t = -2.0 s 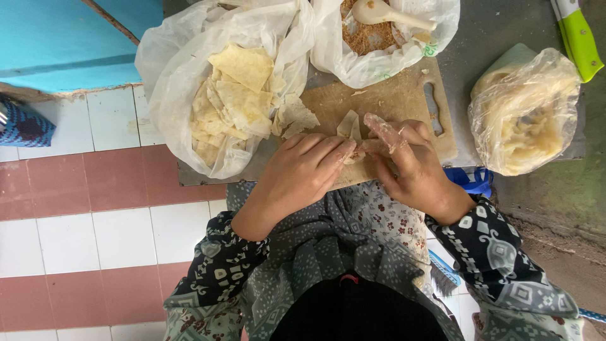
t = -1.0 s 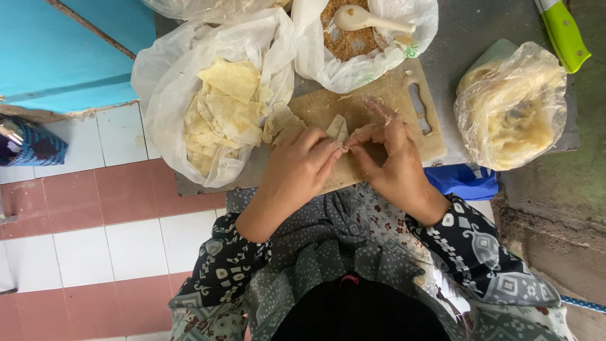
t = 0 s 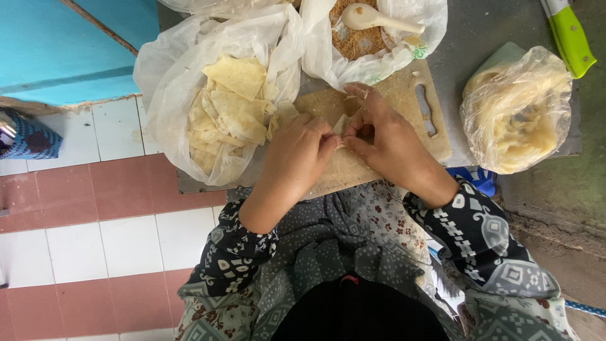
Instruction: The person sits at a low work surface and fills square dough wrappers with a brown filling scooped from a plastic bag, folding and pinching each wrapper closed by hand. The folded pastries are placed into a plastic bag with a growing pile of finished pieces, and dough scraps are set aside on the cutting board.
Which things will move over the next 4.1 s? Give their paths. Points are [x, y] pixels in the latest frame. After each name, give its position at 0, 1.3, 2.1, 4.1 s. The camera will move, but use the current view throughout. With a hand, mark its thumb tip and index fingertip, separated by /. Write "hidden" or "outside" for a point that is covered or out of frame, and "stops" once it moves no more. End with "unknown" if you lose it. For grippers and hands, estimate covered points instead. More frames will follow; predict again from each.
left hand: [335, 138]/[325, 134] [334, 145]/[330, 133] [335, 139]/[332, 116] [208, 97]/[200, 79]
right hand: [347, 141]/[348, 89] [342, 146]/[340, 101] [341, 141]/[338, 100] [243, 12]/outside

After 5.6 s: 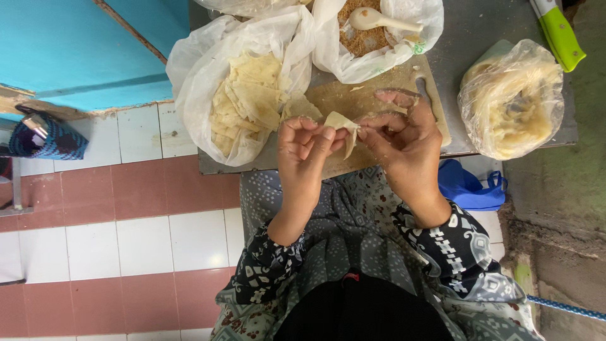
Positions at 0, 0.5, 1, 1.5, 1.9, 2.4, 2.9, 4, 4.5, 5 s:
dough wrapper: [343, 128] [346, 135] [353, 135] [350, 127] [356, 138] [357, 157] [335, 158] [373, 179] [361, 135] [365, 135]
triangular dough wrapper: hidden hidden hidden hidden hidden hidden [432, 84] [409, 90] stops
left hand: [331, 133]/[323, 126] [335, 140]/[340, 134] [343, 153]/[342, 135] [346, 150]/[347, 139] [347, 152]/[353, 145] [345, 161]/[345, 155] [304, 158]/[314, 159] [363, 173]/[354, 163] [348, 136]/[342, 132] [352, 130]/[347, 126]
right hand: [363, 133]/[384, 96] [359, 146]/[376, 110] [366, 154]/[376, 126] [376, 130]/[389, 90] [370, 158]/[385, 128] [375, 152]/[393, 120] [455, 87]/[483, 59] [383, 183]/[397, 126] [490, 146]/[482, 111] [550, 144]/[515, 121]

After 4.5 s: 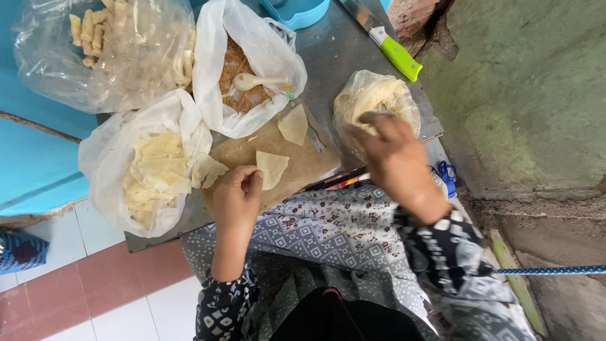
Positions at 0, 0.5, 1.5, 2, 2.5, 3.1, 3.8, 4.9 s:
white plastic spoon: [256, 81] [256, 81] [256, 81] [256, 81] [256, 81] [256, 81] [256, 70] [276, 76]
dough wrapper: [271, 169] [275, 167] [270, 165] [270, 167] [261, 183] stops
left hand: [260, 172]/[256, 170] [262, 167]/[259, 164] [254, 163]/[251, 161] [262, 167]/[256, 165] [254, 186]/[248, 174] [255, 185]/[247, 186] [256, 188]/[249, 180] [252, 189]/[245, 187]
right hand: [366, 150]/[344, 126] [421, 134]/[390, 123] [391, 187]/[382, 164] [384, 175]/[384, 168] [300, 177]/[269, 163] [305, 169]/[272, 155] [284, 73]/[267, 51] [304, 70]/[298, 74]

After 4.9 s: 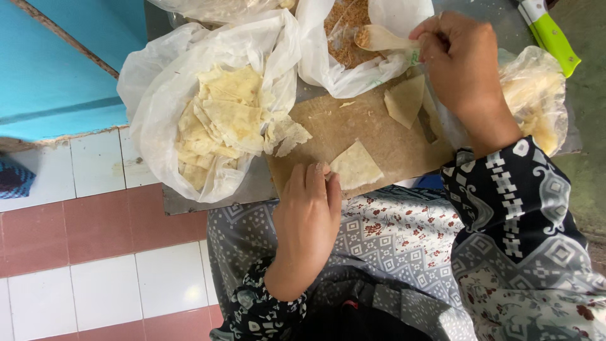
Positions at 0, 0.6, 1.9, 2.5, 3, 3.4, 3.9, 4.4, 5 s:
white plastic spoon: [386, 40] [382, 155] [347, 24] stops
dough wrapper: [355, 167] [350, 173] [358, 163] [351, 163] [352, 166] [354, 162] [353, 160] stops
left hand: [334, 176]/[325, 172] [333, 174]/[324, 156] [348, 179]/[340, 166] [348, 180]/[340, 166] [337, 193]/[340, 176] [339, 178]/[337, 170] [342, 177]/[338, 163] [342, 157]/[333, 151] [341, 162]/[334, 152]
right hand: [429, 39]/[416, 43] [434, 154]/[425, 149] [372, 168]/[387, 160] [363, 173]/[365, 153] [371, 199]/[361, 182] [358, 178]/[362, 173] [352, 179]/[360, 170] [355, 167]/[360, 158] [352, 172]/[358, 149]

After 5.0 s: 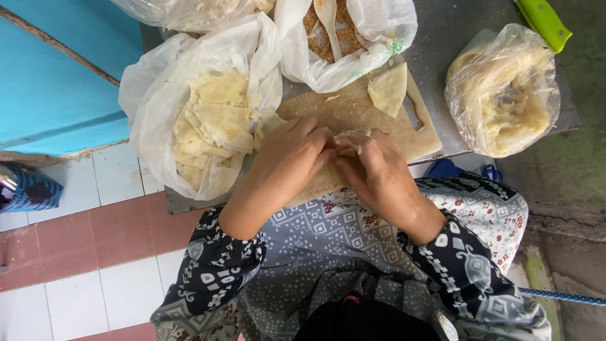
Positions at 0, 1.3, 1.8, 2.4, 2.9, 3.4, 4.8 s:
dough wrapper: [343, 145] [344, 134] [326, 110] hidden hidden hidden hidden
thin dough wrapper: hidden hidden hidden hidden hidden [242, 73] [371, 136]
left hand: [331, 153]/[324, 144] [283, 126]/[270, 109] [244, 152]/[235, 143] [205, 126]/[190, 115] [214, 123]/[201, 113] [294, 123]/[265, 91] [339, 135]/[335, 128]
right hand: [343, 161]/[345, 138] [351, 143]/[351, 103] [337, 106]/[327, 54] [210, 64]/[185, 10] [238, 105]/[219, 63] [301, 66]/[293, 39] [382, 140]/[403, 97]

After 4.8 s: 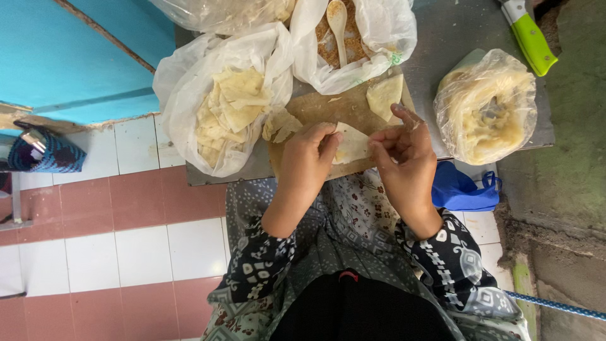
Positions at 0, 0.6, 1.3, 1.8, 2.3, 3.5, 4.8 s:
thin dough wrapper: [350, 144] [312, 137] [312, 137] [312, 137] [347, 141] [353, 144] [353, 144]
torn dough scrap: [282, 125] [266, 121] [303, 115] [291, 122] [279, 128] stops
left hand: [338, 135]/[335, 129] [255, 127]/[250, 116] [283, 118]/[285, 106] [281, 145]/[290, 115] [335, 168]/[337, 145] [330, 181]/[326, 150] [332, 165]/[332, 144]
right hand: [374, 143]/[396, 107] [290, 135]/[271, 111] [341, 102]/[350, 75] [364, 158]/[355, 113] [407, 160]/[410, 118] [510, 148]/[479, 122] [382, 117]/[363, 94]

